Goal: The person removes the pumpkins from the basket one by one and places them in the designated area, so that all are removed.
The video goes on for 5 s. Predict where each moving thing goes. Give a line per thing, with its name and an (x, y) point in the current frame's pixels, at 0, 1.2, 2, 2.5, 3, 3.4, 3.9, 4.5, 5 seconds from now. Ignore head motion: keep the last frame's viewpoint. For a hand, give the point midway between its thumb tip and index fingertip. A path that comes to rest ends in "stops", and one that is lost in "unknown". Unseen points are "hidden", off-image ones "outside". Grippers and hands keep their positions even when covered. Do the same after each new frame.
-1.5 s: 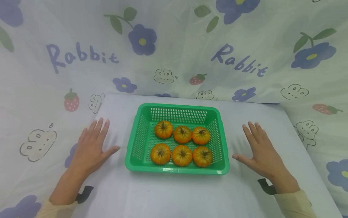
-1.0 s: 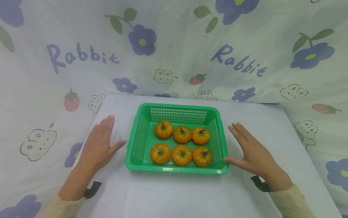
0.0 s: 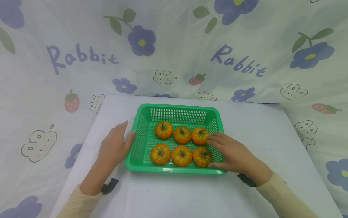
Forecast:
small orange pumpkin: (202, 157) (202, 157) (201, 156) (200, 156) (199, 153) (201, 149) (214, 137) (230, 124) (234, 122)
left hand: (125, 127) (131, 136) stops
right hand: (205, 155) (202, 157) (201, 157) (200, 158) (200, 154) (203, 150) (216, 139) (232, 127) (237, 125)

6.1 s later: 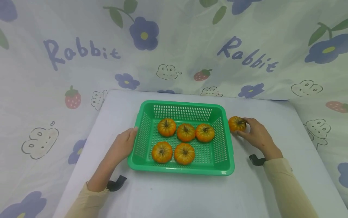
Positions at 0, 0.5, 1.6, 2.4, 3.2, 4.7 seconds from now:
right hand: (238, 126) (239, 127) (232, 123) (208, 130) (204, 134) (203, 134)

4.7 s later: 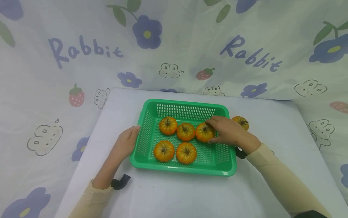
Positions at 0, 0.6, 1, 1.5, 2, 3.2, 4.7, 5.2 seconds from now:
small orange pumpkin: (205, 133) (211, 129) (221, 126) (245, 121) (258, 120) (259, 122) (255, 124) (255, 124)
right hand: (205, 133) (211, 130) (222, 128) (247, 123) (259, 121) (262, 123) (259, 125) (262, 123)

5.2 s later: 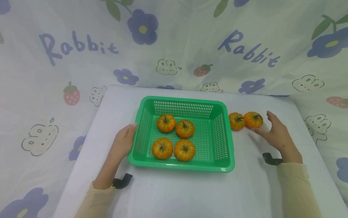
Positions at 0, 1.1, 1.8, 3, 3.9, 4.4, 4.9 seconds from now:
right hand: (259, 119) (223, 116) (188, 123) (184, 130) (183, 130) (184, 129) (185, 126)

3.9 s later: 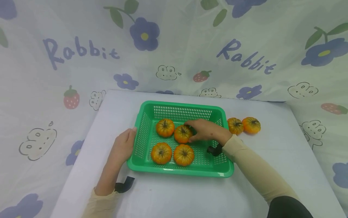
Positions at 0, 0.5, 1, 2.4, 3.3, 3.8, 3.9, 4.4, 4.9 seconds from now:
small orange pumpkin: (183, 134) (183, 133) (184, 130) (215, 133) (244, 135) (242, 141) (241, 142) (238, 144) (238, 144)
right hand: (183, 134) (183, 133) (184, 131) (219, 135) (248, 140) (244, 143) (243, 144) (239, 146) (239, 146)

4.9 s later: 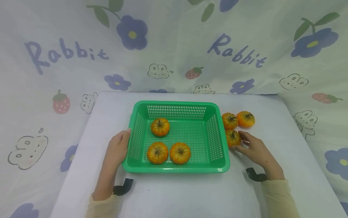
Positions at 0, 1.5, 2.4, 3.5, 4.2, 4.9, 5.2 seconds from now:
right hand: (234, 141) (218, 118) (184, 131) (178, 151) (179, 153) stops

